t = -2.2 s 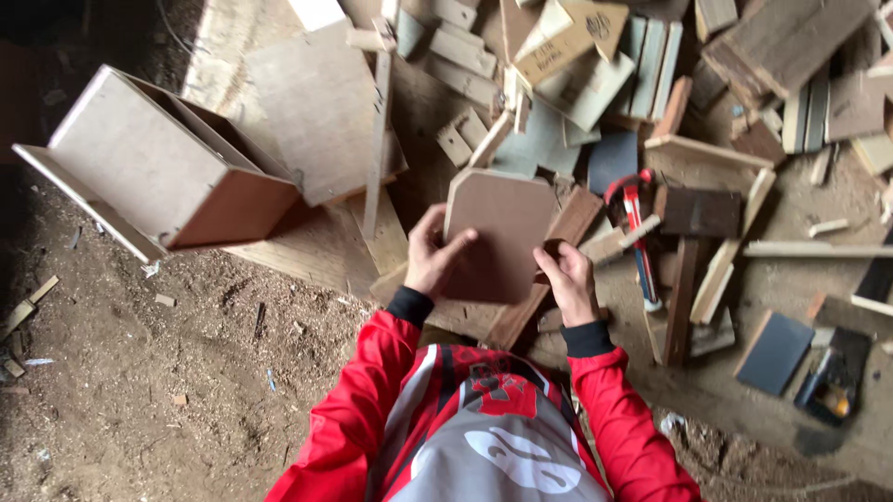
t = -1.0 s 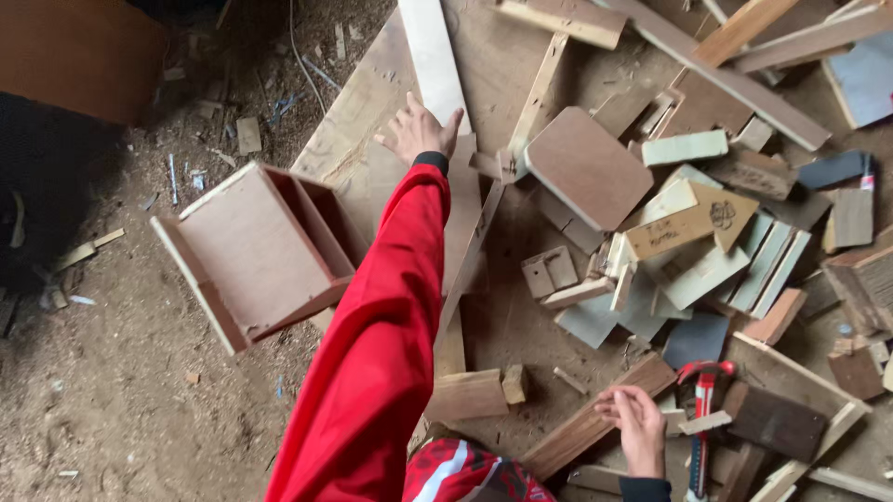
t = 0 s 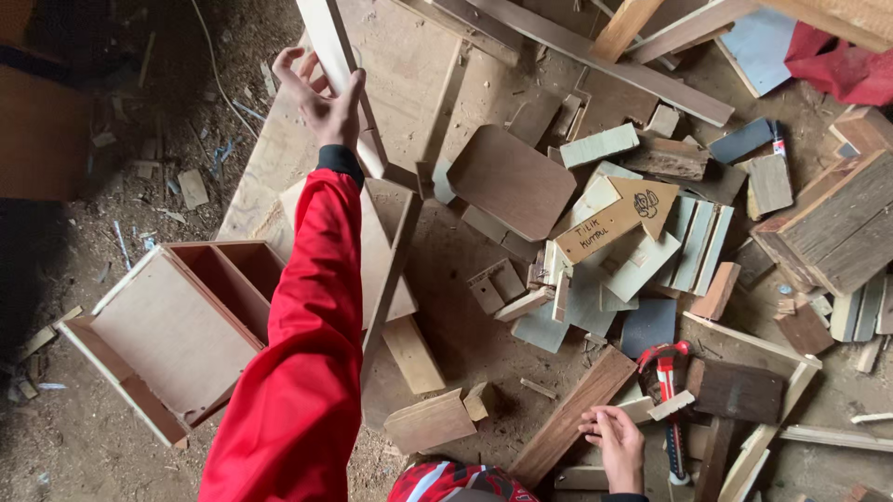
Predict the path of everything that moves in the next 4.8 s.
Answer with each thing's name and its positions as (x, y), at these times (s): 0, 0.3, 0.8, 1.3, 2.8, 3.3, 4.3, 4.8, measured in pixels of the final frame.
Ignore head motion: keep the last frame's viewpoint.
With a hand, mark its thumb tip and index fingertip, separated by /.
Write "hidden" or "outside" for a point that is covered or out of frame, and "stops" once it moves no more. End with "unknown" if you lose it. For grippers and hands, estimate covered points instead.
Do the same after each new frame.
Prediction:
long pale plywood strip: (335, 56) (324, 87) (553, 301) outside outside outside outside outside
left hand: (363, 74)/(299, 53) (315, 37)/(252, 0) (530, 497)/(532, 442) outside outside outside outside outside
right hand: (601, 414)/(593, 409) (597, 408)/(590, 404) outside/(729, 497) outside outside outside (735, 494)/(744, 500) outside

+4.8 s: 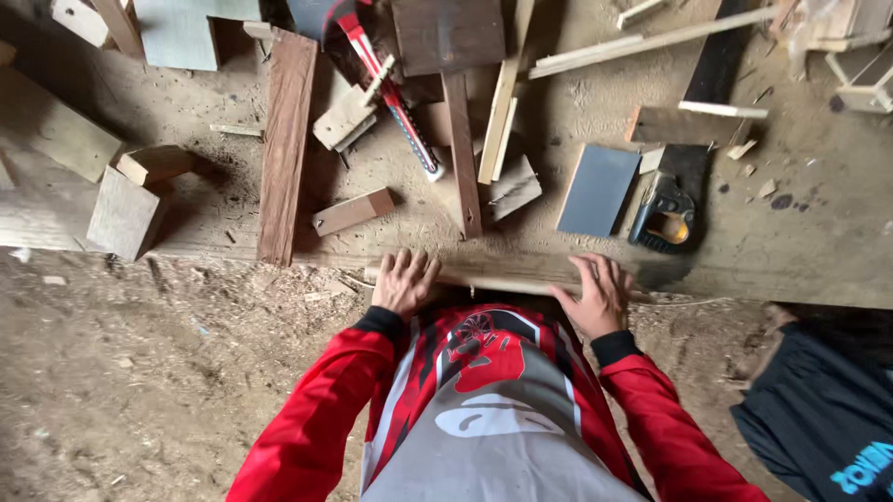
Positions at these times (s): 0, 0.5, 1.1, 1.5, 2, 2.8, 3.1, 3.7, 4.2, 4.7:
long pale plywood strip: (502, 283) (531, 283) (543, 264) (540, 267) (527, 258) stops
red claw hammer: (384, 86) (384, 86) (384, 86) (384, 86) (384, 86) (384, 86) (378, 77) (487, 99) (549, 236) (608, 343)
short pale wood stick: (378, 79) (378, 79) (378, 79) (378, 79) (378, 79) (378, 79) (378, 79) (324, 33) (345, 17) (343, 40)
small pale layered wood block: (345, 119) (345, 119) (345, 119) (345, 119) (345, 119) (345, 119) (351, 115) (358, 105) (347, 112) (335, 119)
left hand: (431, 287)/(435, 257) (426, 283)/(427, 262) (446, 270)/(444, 229) (444, 269)/(440, 232) (390, 258)/(390, 249) (329, 88)/(312, 65) (315, 44)/(302, 22) (364, 94)/(360, 78) (377, 53)/(382, 49) (430, 128)/(435, 115)
right hand: (554, 288)/(573, 260) (594, 298)/(582, 271) (576, 279)/(591, 248) (577, 284)/(589, 252) (546, 251)/(542, 228) (433, 133)/(441, 101) (390, 116)/(402, 97) (475, 102)/(482, 118) (537, 245)/(532, 263) (580, 341)/(576, 342)

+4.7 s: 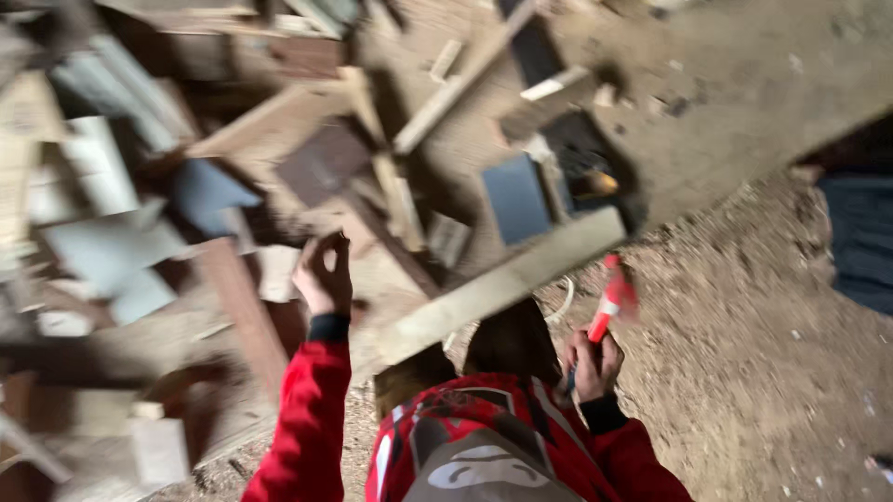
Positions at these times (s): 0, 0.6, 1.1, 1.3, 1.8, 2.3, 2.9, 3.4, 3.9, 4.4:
long pale plywood strip: (500, 286) (508, 284) (520, 279) (520, 278) (519, 278) (518, 280) (518, 282) (517, 281) (518, 283) (511, 286)
red claw hammer: (597, 328) (672, 291) (651, 287) (654, 286) (650, 284) (651, 279) (649, 278) (651, 275) (653, 272) (665, 274)
left hand: (344, 245)/(343, 234) (607, 238)/(609, 234) (620, 240)/(621, 232) (621, 239)/(622, 231) (622, 238)/(623, 229) (622, 236)/(621, 228) (618, 243)/(616, 231) (619, 239)/(616, 228) (621, 243)/(615, 229) (594, 267)/(573, 228)
right hand: (578, 337)/(576, 340) (658, 303)/(657, 307) (642, 300)/(656, 311) (645, 300)/(657, 312) (638, 295)/(657, 311) (641, 293)/(651, 311) (642, 292)/(652, 309) (642, 289)/(656, 309) (651, 286)/(655, 302) (653, 286)/(658, 304)

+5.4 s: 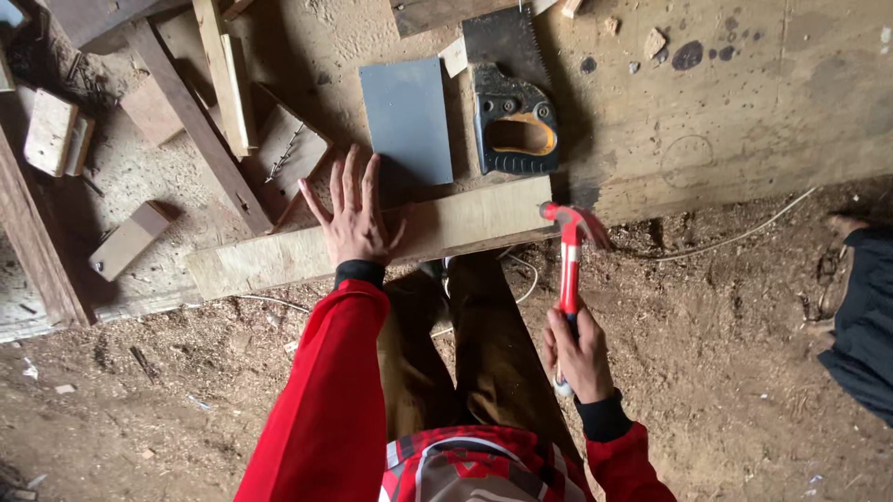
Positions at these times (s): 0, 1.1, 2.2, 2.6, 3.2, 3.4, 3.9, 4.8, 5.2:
long pale plywood strip: (374, 237) (370, 246) (391, 244) (365, 245) (371, 241) (367, 243) (369, 245) (375, 241) (381, 243)
red claw hammer: (569, 282) (554, 306) (554, 322) (550, 279) (563, 273) (687, 352) (563, 287) (590, 366) (551, 301)
left hand: (406, 218)/(372, 155) (405, 209)/(368, 158) (408, 215)/(373, 155) (408, 210)/(371, 154) (416, 221)/(406, 161) stops
right hand: (553, 316)/(550, 319) (539, 338)/(544, 354) (546, 344)/(555, 343) (541, 311)/(551, 320) (547, 306)/(552, 320) (617, 338)/(602, 342) (552, 317)/(557, 324) (559, 340)/(563, 337) (535, 321)/(544, 325)

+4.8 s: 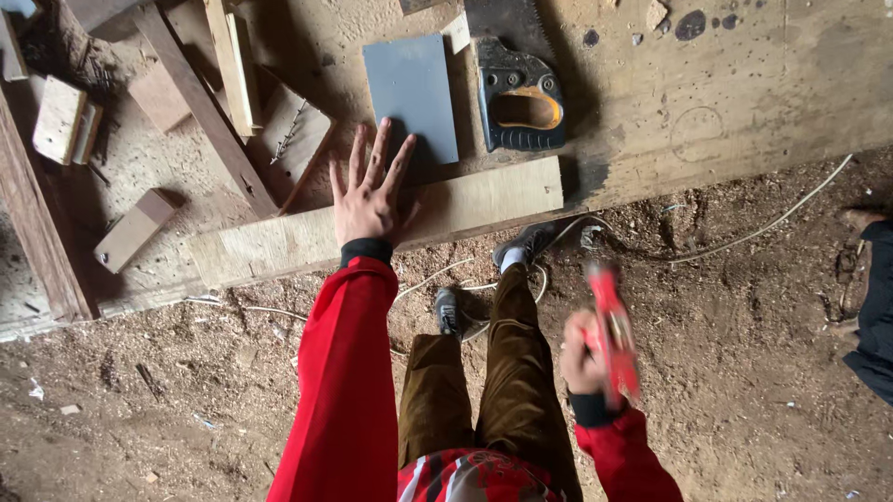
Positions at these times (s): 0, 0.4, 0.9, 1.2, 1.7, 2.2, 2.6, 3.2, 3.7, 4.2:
long pale plywood strip: (380, 220) (386, 223) (377, 221) (377, 228) (383, 233) (373, 222) (397, 208) (406, 220) (416, 214) (420, 214)
red claw hammer: (608, 342) (563, 283) (564, 263) (545, 299) (680, 278) (679, 264) (611, 261) (555, 264) (551, 266) (528, 286)
left hand: (421, 200)/(413, 137) (421, 209)/(415, 140) (416, 207)/(411, 137) (418, 206)/(410, 141) (384, 238)/(386, 201) (368, 255)/(368, 238) (412, 225)/(420, 199) (418, 228)/(428, 195) (463, 237)/(445, 165) (462, 236)/(448, 168)
right hand: (573, 316)/(578, 314) (547, 304)/(556, 308) (558, 295)/(562, 299) (546, 316)/(557, 319) (660, 301)/(659, 312) (659, 292)/(653, 302) (603, 303)/(608, 309) (549, 287)/(555, 295) (551, 294)/(559, 302) (557, 292)/(565, 294)

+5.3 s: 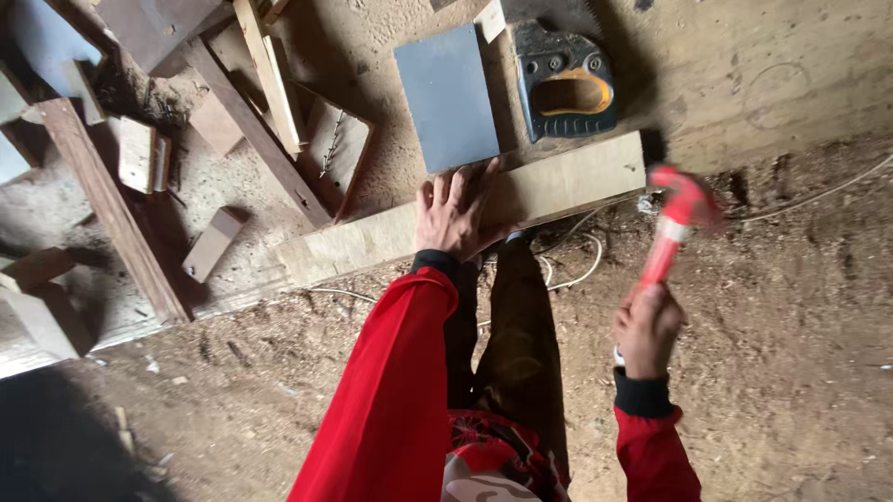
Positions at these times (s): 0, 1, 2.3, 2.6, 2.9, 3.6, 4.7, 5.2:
long pale plywood strip: (463, 208) (459, 213) (453, 218) (452, 213) (522, 205) (446, 338) (337, 440) (234, 450)
red claw hammer: (660, 255) (630, 249) (604, 273) (688, 293) (700, 304) (754, 309) (568, 270) (389, 247)
left hand: (507, 235)/(489, 170) (513, 234)/(499, 173) (512, 235)/(490, 164) (484, 217)/(490, 181) (540, 253)/(495, 185) (429, 421)/(428, 299) (372, 396)/(319, 389) (241, 403)/(212, 399)
right hand: (646, 284)/(626, 302) (626, 279)/(607, 300) (599, 302)/(585, 314) (674, 325)/(650, 341) (689, 334)/(663, 351) (722, 349)/(698, 369) (559, 313)/(581, 320) (396, 284)/(429, 290)

